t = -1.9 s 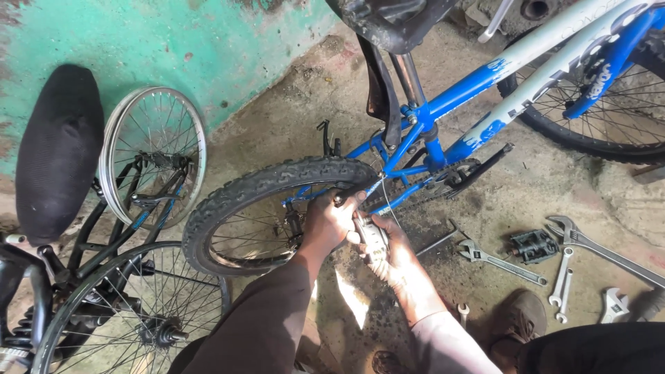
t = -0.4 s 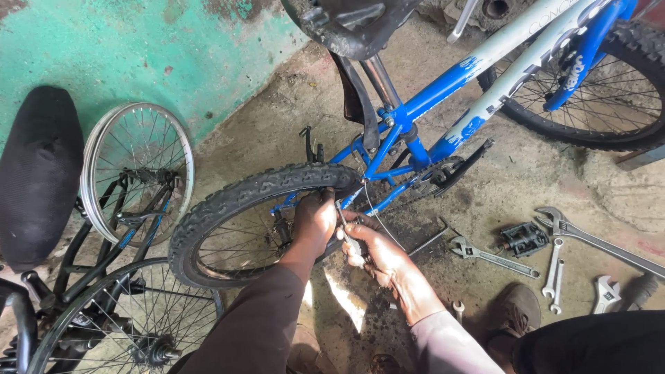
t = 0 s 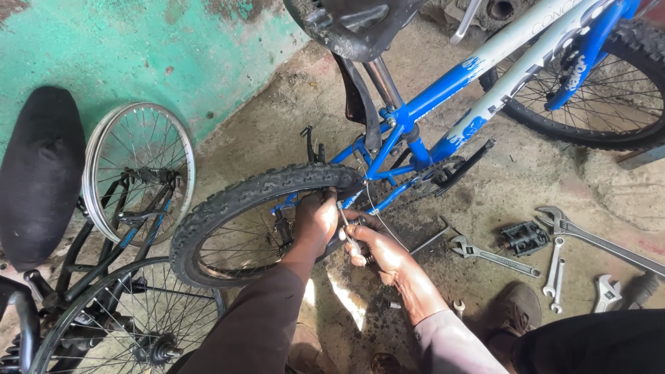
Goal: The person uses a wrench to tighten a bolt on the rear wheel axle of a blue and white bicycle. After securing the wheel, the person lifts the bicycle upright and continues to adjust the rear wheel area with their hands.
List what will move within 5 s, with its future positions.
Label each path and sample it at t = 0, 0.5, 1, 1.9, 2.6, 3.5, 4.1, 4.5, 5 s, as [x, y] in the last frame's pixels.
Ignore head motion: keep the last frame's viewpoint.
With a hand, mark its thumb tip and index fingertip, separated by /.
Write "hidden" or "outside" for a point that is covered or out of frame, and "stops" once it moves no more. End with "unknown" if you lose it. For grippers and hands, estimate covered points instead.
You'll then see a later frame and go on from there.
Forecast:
silver folding hex multi-tool: [353, 245] [354, 226] [356, 223] [356, 222] [356, 224] [354, 243] [353, 234] [357, 243] [359, 240]
right hand: [348, 229]/[340, 213] [350, 228]/[345, 213] [350, 227]/[345, 213] [347, 228]/[343, 212] [348, 230]/[345, 215] [354, 222]/[341, 215] [334, 234]/[354, 214] [336, 250]/[370, 225] [340, 287]/[341, 285]

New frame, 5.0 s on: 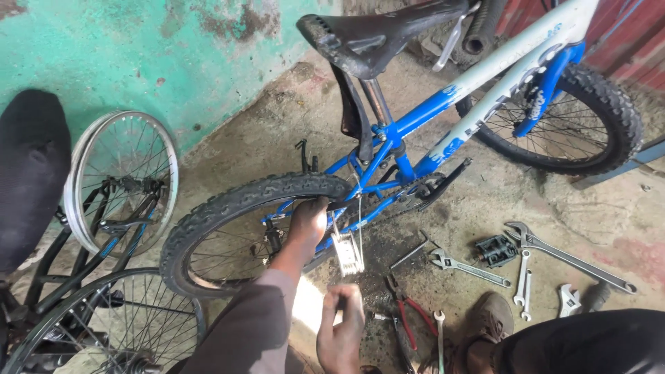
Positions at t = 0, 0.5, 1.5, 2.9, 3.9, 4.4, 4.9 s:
silver folding hex multi-tool: [347, 252] [347, 252] [347, 252] [347, 252] [332, 240] [332, 258] [336, 263]
left hand: [324, 199]/[325, 218] [326, 211]/[333, 218] [326, 198]/[330, 214] [324, 203]/[325, 217] [318, 200]/[320, 216] [316, 202]/[325, 212] [342, 219]/[315, 214]
right hand: [330, 295]/[331, 293] [362, 192]/[368, 182] [361, 185]/[359, 188] [375, 240]/[376, 229] [323, 250]/[334, 227] [322, 251]/[325, 242] [331, 250]/[324, 241]

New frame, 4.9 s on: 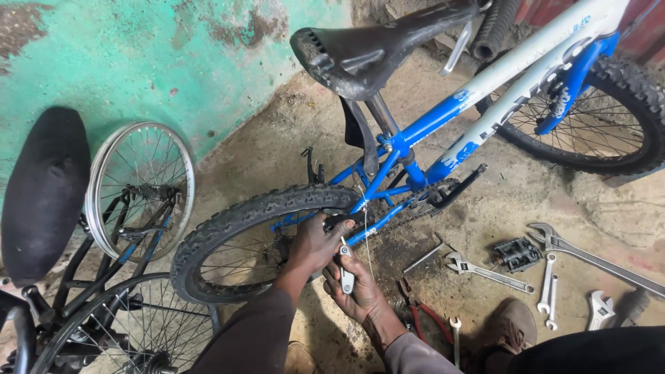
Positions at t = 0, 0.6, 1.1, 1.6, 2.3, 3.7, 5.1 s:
blue and white bicycle: [403, 148] [394, 146] [398, 145] [406, 150] [418, 157] [450, 134] [431, 124]
black-handled tool with metal shaft: hidden [389, 320] [408, 224] [456, 160] [451, 93] [634, 73] [466, 49]
left hand: [350, 226]/[324, 220] [340, 218]/[318, 220] [343, 218]/[328, 217] [342, 242]/[319, 244] [298, 240]/[259, 252] [349, 90]/[371, 81] [336, 83]/[350, 81]
right hand: [340, 258]/[333, 248] [399, 298]/[381, 299] [384, 203]/[393, 209] [468, 97]/[440, 116] [427, 59]/[407, 89] [572, 56]/[606, 52] [443, 26]/[445, 44]

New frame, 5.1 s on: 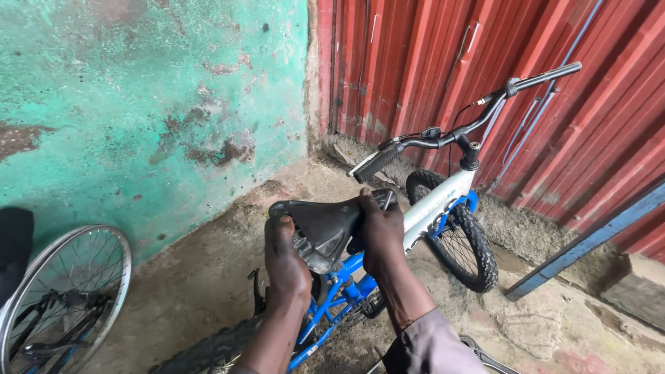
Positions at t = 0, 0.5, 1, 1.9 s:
blue and white bicycle: [359, 260] [362, 260] [361, 255] [355, 246]
black-handled tool with metal shaft: [382, 208] [391, 202] [386, 192] [380, 234]
left hand: [287, 225]/[299, 223] [303, 225]/[317, 222] [306, 215]/[304, 213] [339, 219]/[323, 211]
right hand: [366, 192]/[369, 201] [372, 183]/[375, 199] [366, 176]/[368, 190] [361, 220]/[353, 216]

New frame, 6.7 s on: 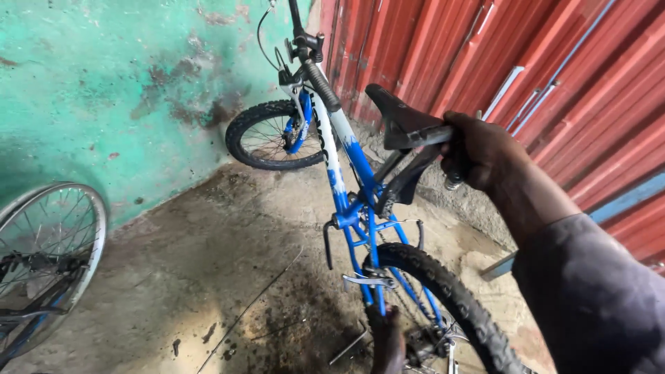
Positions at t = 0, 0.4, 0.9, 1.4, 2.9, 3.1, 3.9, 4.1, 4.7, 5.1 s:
blue and white bicycle: [359, 203] [384, 192] [383, 203] [393, 216] [374, 217] [377, 216] [376, 218] [383, 215] [372, 219] [360, 216]
black-handled tool with metal shaft: [459, 156] [494, 178] [490, 219] hidden [496, 197] [487, 195] [480, 201] [482, 200] [483, 220] [477, 265]
left hand: [405, 359]/[396, 352] [347, 290]/[354, 291] [258, 183]/[264, 194] [259, 178]/[264, 191] [220, 180]/[222, 180] [198, 168]/[209, 162] [380, 265]/[378, 265] [403, 307]/[390, 286] [432, 269]/[410, 261] [428, 268]/[405, 243]
right hand: [450, 116]/[444, 131] [473, 155]/[470, 176] [473, 198]/[467, 223] unknown

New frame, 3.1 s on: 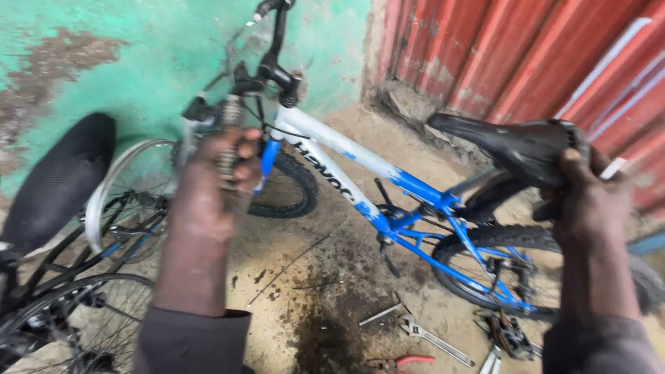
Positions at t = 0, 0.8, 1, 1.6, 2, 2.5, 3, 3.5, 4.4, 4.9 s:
blue and white bicycle: [416, 203] [425, 204] [434, 202] [423, 205] [415, 199] [411, 204] [414, 202] stops
black-handled tool with metal shaft: [577, 194] [565, 201] [569, 200] [563, 225] [550, 277] [478, 287] [482, 290] [507, 277] [503, 270] [503, 266]
left hand: [230, 136]/[242, 131] [423, 255]/[421, 254] [449, 303]/[438, 278] [491, 269]/[465, 257] [487, 267]/[464, 236] [476, 252]/[464, 243] [477, 268]/[463, 247] [480, 270]/[462, 238] [475, 261]/[464, 239] [474, 259]/[461, 238]
right hand: [572, 155]/[567, 145] [562, 157]/[558, 166] [570, 151]/[564, 157] [578, 182]/[576, 163] [568, 244]/[559, 238] [485, 263]/[480, 259] [486, 268]/[496, 253] [486, 270]/[491, 252] stops

